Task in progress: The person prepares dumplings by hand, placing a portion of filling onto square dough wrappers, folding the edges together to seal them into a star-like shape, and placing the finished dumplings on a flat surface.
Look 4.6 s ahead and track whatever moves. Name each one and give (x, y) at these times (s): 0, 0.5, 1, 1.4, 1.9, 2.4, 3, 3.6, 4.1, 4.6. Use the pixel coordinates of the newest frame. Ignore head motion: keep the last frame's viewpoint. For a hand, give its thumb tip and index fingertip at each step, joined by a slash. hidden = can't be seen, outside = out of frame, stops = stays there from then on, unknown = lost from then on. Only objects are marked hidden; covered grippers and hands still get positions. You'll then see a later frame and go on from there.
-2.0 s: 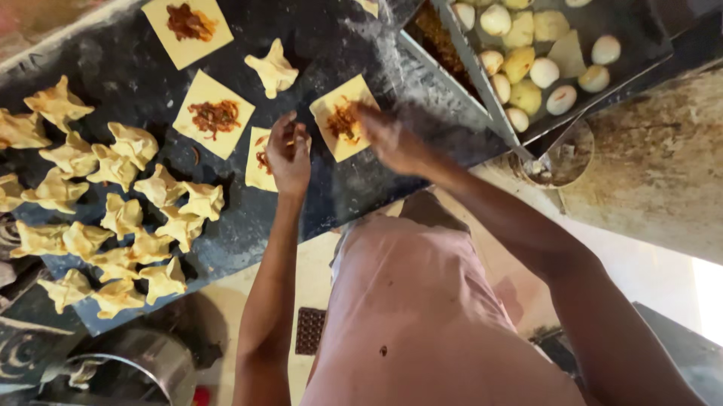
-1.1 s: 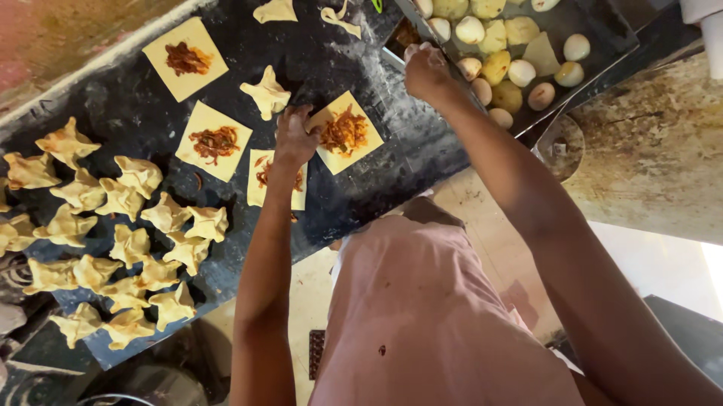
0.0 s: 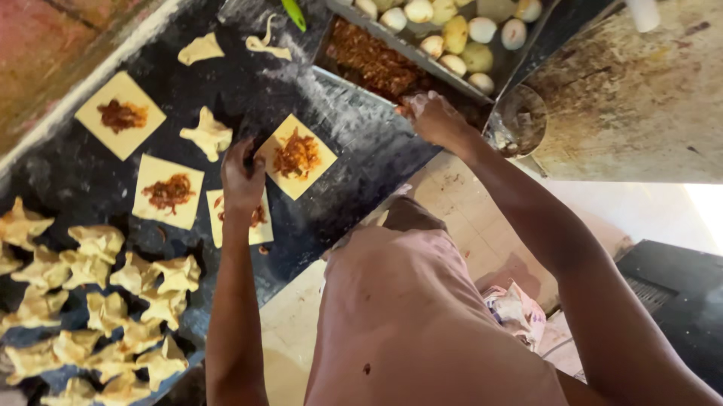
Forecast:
square dough wrapper with filling (dumpling): (296, 156) (296, 156) (296, 156) (290, 157) (304, 146) (270, 148) (228, 201) (222, 243) (190, 266) (179, 270)
peeled boiled egg: hidden hidden hidden hidden outside (412, 11) (237, 184) (236, 226) hidden hidden
metal tray of eggs and potatoes: (458, 20) (441, 5) stops
left hand: (257, 153)/(248, 136) (253, 161)/(241, 144) (242, 163)/(233, 142) (269, 155)/(251, 142) (284, 149)/(280, 133) (221, 172)/(246, 135) (201, 192)/(224, 163) (248, 234)/(235, 208) (193, 247)/(182, 221) (192, 266)/(191, 230)
right hand: (403, 113)/(402, 99) (407, 71)/(404, 69) (325, 168)/(307, 154) (339, 123)/(333, 115) (419, 97)/(416, 88) (417, 25)/outside (240, 203)/(228, 165) (212, 213)/(193, 198) (257, 282)/(213, 256) (220, 258)/(186, 228)

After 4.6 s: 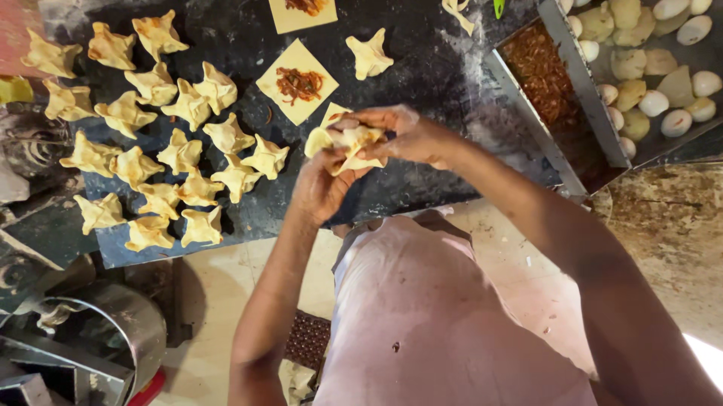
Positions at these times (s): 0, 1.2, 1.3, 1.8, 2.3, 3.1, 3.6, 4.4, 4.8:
square dough wrapper with filling (dumpling): (348, 142) (347, 146) (352, 145) (364, 135) (357, 128) (351, 115) (339, 109) (300, 113) (238, 74)
left hand: (337, 151)/(350, 123) (340, 137)/(342, 111) (339, 138)/(344, 109) (360, 144)/(358, 107) (358, 129)/(360, 103) (349, 127)/(331, 94) (342, 122)/(329, 91) (307, 122)/(303, 95) (242, 79)/(241, 74)
right hand: (360, 160)/(345, 120) (356, 167)/(339, 128) (358, 183)/(346, 123) (369, 145)/(385, 115) (375, 138)/(378, 121) (372, 136)/(356, 124) (368, 128)/(362, 117) (339, 133)/(326, 120) (405, 132)/(419, 107)

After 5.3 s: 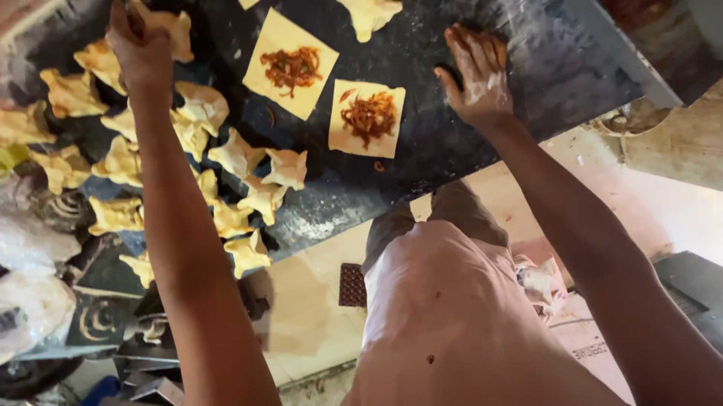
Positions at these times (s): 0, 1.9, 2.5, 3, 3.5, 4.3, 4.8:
square dough wrapper with filling (dumpling): (163, 33) (181, 22) stops
square dough wrapper with filling (dumpling): (290, 64) (462, 28) (459, 45) stops
flat dough scrap: hidden hidden hidden hidden outside (412, 50) (414, 60)
left hand: (158, 38)/(122, 0) (406, 29)/(411, 11) (368, 56)/(368, 42) (347, 77)/(346, 62) (368, 58)/(358, 33) (403, 52)/(404, 53) (403, 67)/(401, 60)

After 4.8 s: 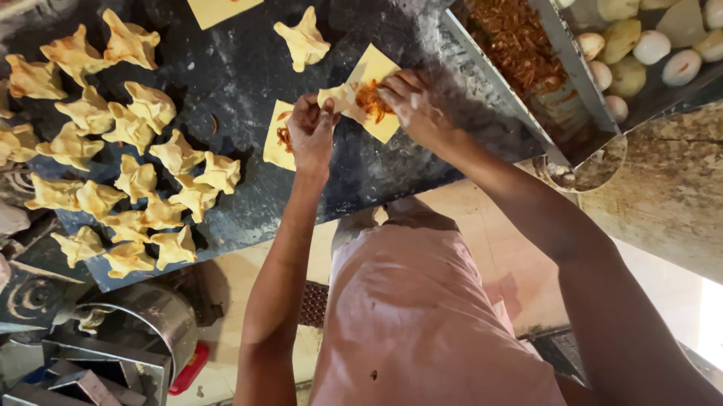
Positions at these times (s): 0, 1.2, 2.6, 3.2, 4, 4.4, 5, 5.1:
square dough wrapper with filling (dumpling): (376, 94) (386, 92) (435, 122) (455, 131) (311, 160) (212, 193) (178, 197) (180, 196)
peeled boiled egg: hidden hidden outside outside (299, 172) hidden hidden hidden
left hand: (330, 105)/(327, 99) (341, 99)/(337, 85) (381, 82)/(422, 71) (408, 105)/(434, 97) (320, 159)/(318, 131) (252, 183)/(244, 149) (202, 186)/(200, 158) (197, 187)/(202, 161)
right hand: (393, 102)/(379, 89) (401, 120)/(387, 93) (508, 67)/(508, 26) (690, 89)/(712, 58) (324, 125)/(323, 84) (252, 191)/(236, 179) (217, 192)/(210, 182) (214, 182)/(206, 153)

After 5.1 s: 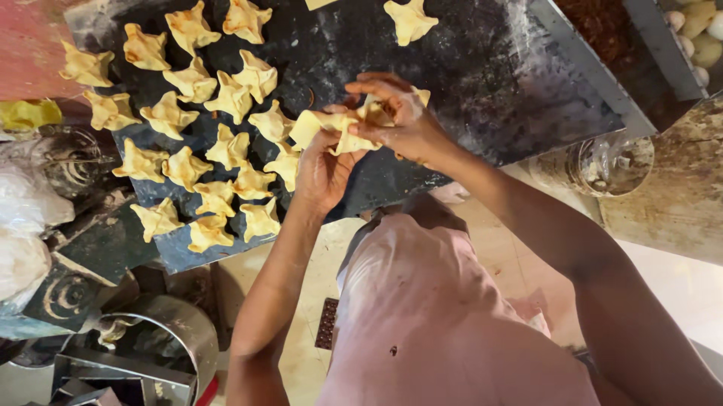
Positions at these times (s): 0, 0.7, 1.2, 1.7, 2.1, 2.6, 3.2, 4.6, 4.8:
square dough wrapper with filling (dumpling): (343, 126) (379, 109) (406, 108) (428, 85) (416, 79) (429, 80) (402, 78) (316, 91) (306, 89)
left hand: (337, 131)/(343, 108) (384, 125)/(381, 88) (390, 93)/(399, 71) (429, 100)/(420, 61) (417, 82)/(408, 51) (415, 87)/(396, 71) (394, 84)/(394, 62) (315, 96)/(307, 64) (302, 97)/(300, 66)
right hand: (356, 127)/(355, 97) (373, 75)/(369, 70) (408, 161)/(399, 91) (435, 98)/(435, 68) (426, 101)/(429, 66) (446, 108)/(439, 70) (421, 124)/(422, 86) (343, 91)/(325, 68) (340, 89)/(319, 65)

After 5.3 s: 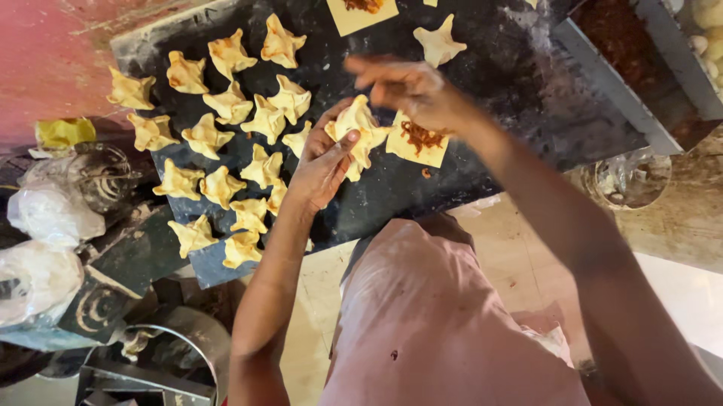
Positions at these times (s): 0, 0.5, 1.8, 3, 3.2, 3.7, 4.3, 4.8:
square dough wrapper with filling (dumpling): (358, 129) (330, 84) (334, 90) stops
square dough wrapper with filling: (363, 8) (363, 8) outside (524, 83) (546, 99) (521, 90) (511, 73) (510, 81)
green-handled dough cutter wheel: hidden hidden hidden hidden hidden hidden (535, 26) (489, 78)
left hand: (356, 135)/(354, 103) (254, 133)/(238, 123) outside (482, 64)/(507, 59) (517, 75)/(532, 71) (521, 94)/(503, 61) (442, 97)/(443, 78) (444, 96)/(439, 84)
right hand: (371, 113)/(357, 95) (327, 87)/(338, 69) (518, 91)/(528, 76) (547, 92)/(550, 79) (593, 96)/(596, 84) unknown

